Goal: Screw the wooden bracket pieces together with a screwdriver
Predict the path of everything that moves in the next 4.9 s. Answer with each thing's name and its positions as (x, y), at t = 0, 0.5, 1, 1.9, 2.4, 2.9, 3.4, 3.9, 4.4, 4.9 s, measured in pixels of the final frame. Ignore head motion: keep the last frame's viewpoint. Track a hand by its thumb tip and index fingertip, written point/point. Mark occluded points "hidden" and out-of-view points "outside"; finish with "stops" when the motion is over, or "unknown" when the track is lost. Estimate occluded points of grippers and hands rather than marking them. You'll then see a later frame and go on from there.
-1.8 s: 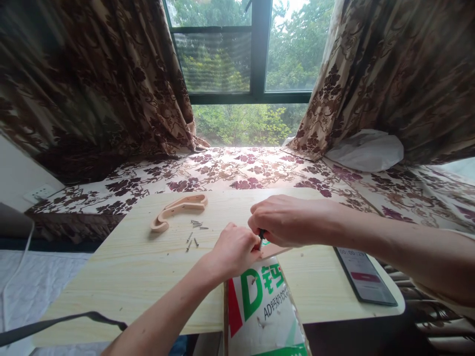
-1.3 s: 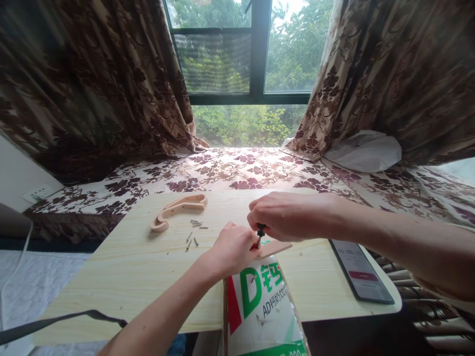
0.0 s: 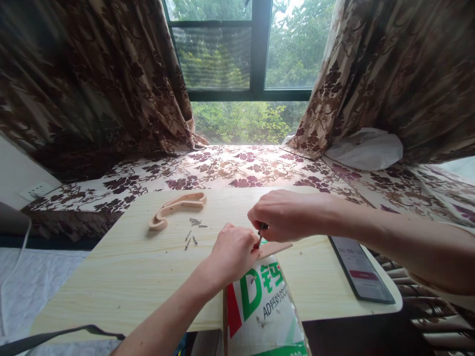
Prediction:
left hand: (257, 247)/(251, 259) (257, 247)/(251, 260) (257, 246)/(251, 259) (261, 244)/(251, 259) (262, 244)/(254, 259) (258, 247)/(252, 259) (267, 243)/(258, 255) (262, 245)/(256, 256) (257, 247)/(252, 259) (264, 242)/(255, 256)
right hand: (270, 228)/(266, 232) (271, 223)/(265, 230) (273, 226)/(268, 234) (273, 230)/(266, 239) (269, 234)/(270, 242) (270, 229)/(266, 234) (265, 235)/(271, 237) (272, 234)/(273, 243) (277, 228)/(269, 236) (258, 234)/(243, 213)

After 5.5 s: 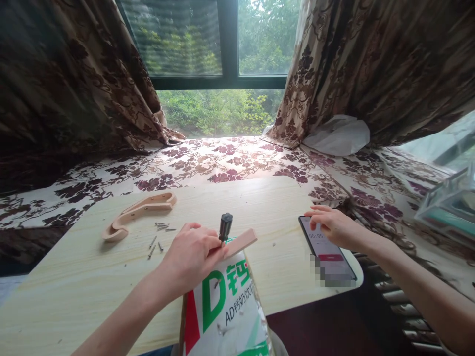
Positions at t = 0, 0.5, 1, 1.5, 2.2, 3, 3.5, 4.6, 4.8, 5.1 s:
black-handled screwdriver: (224, 231) (223, 229) (223, 229) (223, 229) (225, 228) (224, 228) (225, 228) (218, 243) stops
black smartphone: (327, 249) (327, 249) (327, 249) (323, 245) (301, 231) (299, 243) stops
left hand: (228, 246)/(221, 260) (228, 246)/(221, 258) (227, 246)/(222, 257) (228, 246)/(219, 260) (228, 247)/(218, 260) (228, 247)/(220, 260) (229, 247)/(222, 258) (226, 245)/(218, 265) (218, 258)/(211, 270) (220, 256)/(211, 264)
right hand: (322, 226)/(314, 233) (329, 231)/(321, 240) (341, 251)/(333, 256) (323, 264)/(331, 237) (307, 251)/(307, 236) (331, 267)/(321, 270) (321, 239)/(312, 243) (223, 237)/(228, 247) (223, 241)/(224, 249) (226, 241)/(226, 249)

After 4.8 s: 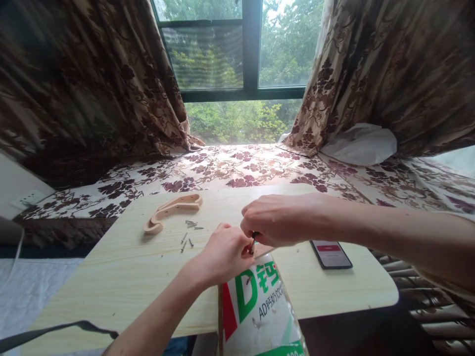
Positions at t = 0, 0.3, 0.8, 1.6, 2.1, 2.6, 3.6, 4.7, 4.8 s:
black-handled screwdriver: (255, 236) (254, 238) (252, 236) (252, 228) (251, 227) (252, 228) (256, 232) (264, 234) (265, 234)
curved wooden hook bracket: (258, 250) (257, 251) (257, 251) (259, 250) (258, 250) (258, 251) (249, 255) (243, 258) (243, 259)
left hand: (251, 253)/(245, 263) (253, 251)/(246, 257) (254, 248)/(246, 256) (249, 246)/(243, 260) (251, 247)/(244, 261) (251, 247)/(244, 261) (236, 258)/(231, 267) (225, 270)/(227, 263) (224, 270)/(227, 264)
right hand: (261, 235)/(261, 243) (264, 235)/(263, 243) (259, 234)/(259, 241) (260, 228)/(261, 234) (260, 227)/(257, 233) (264, 228)/(257, 234) (261, 230)/(259, 236) unknown

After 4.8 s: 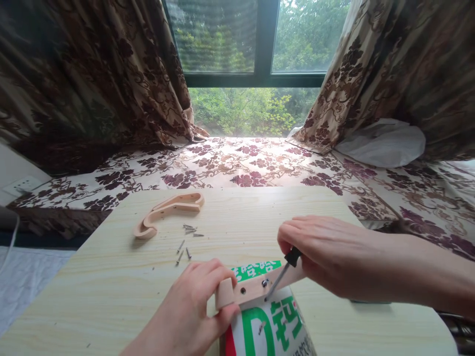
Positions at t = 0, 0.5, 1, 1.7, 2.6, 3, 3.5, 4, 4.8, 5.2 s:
black-handled screwdriver: (289, 263) (265, 285) (272, 296) (301, 241) (307, 232) (297, 233) (299, 239) (289, 245) (313, 209) (314, 212)
curved wooden hook bracket: (255, 289) (248, 289) (248, 283) (243, 251) (251, 255) (254, 256) (257, 264) (260, 270) (261, 275) (259, 252)
small metal screw: (265, 283) hidden hidden (284, 249) hidden hidden (283, 248) (278, 253) (298, 220) (297, 224)
left hand: (230, 304)/(233, 295) (230, 301)/(232, 295) (237, 289)/(232, 291) (223, 259)/(218, 265) (234, 264)/(226, 270) (239, 262)/(231, 267) (241, 268)/(235, 271) (241, 275)/(234, 280) (239, 283)/(235, 287) (240, 265)/(234, 264)
right hand: (305, 262)/(296, 268) (275, 287)/(277, 290) (271, 286)/(268, 288) (297, 248)/(291, 251) (303, 238)/(297, 240) (295, 239)/(290, 243) (296, 245)/(291, 249) (292, 248)/(285, 252) (312, 219)/(307, 223) (307, 222)/(304, 227)

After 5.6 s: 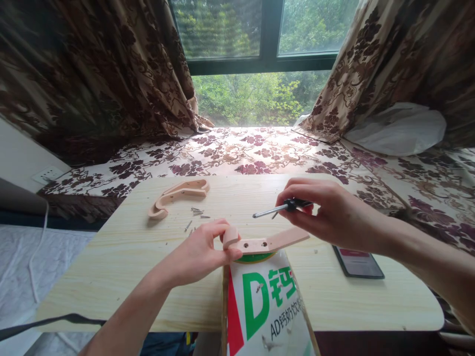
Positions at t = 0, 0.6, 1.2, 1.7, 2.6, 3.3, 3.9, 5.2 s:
black-handled screwdriver: (286, 206) (265, 246) (264, 254) (267, 254) (268, 254) (270, 253) (271, 252) (295, 224)
curved wooden hook bracket: (260, 244) (251, 250) (249, 251) (255, 255) hidden hidden hidden (274, 242)
left hand: (241, 250)/(239, 251) (237, 254)/(236, 261) (240, 263)/(238, 249) (259, 243)/(259, 250) (266, 245)/(260, 256) (268, 244)/(262, 257) (268, 246)/(262, 258) (270, 245)/(261, 248)
right hand: (287, 214)/(280, 217) (271, 244)/(270, 250) (268, 248)/(271, 255) (270, 248)/(270, 256) (268, 249)/(267, 255) (269, 249)/(269, 258) (268, 250)/(262, 251) (295, 232)/(283, 222)

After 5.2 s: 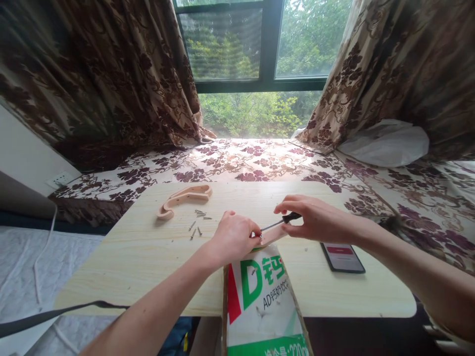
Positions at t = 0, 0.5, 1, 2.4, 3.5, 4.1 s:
black-handled screwdriver: (284, 220) (282, 226) (275, 225) (270, 225) hidden (261, 227)
left hand: (263, 238)/(256, 242) (266, 239)/(255, 239) (264, 241)/(257, 236) (256, 246)/(253, 247) (263, 234)/(257, 240) (259, 234)/(252, 246)
right hand: (284, 226)/(274, 218) (289, 229)/(286, 235) (283, 225)/(285, 235) (281, 221)/(280, 231) (269, 228)/(272, 233) (268, 222)/(270, 228)

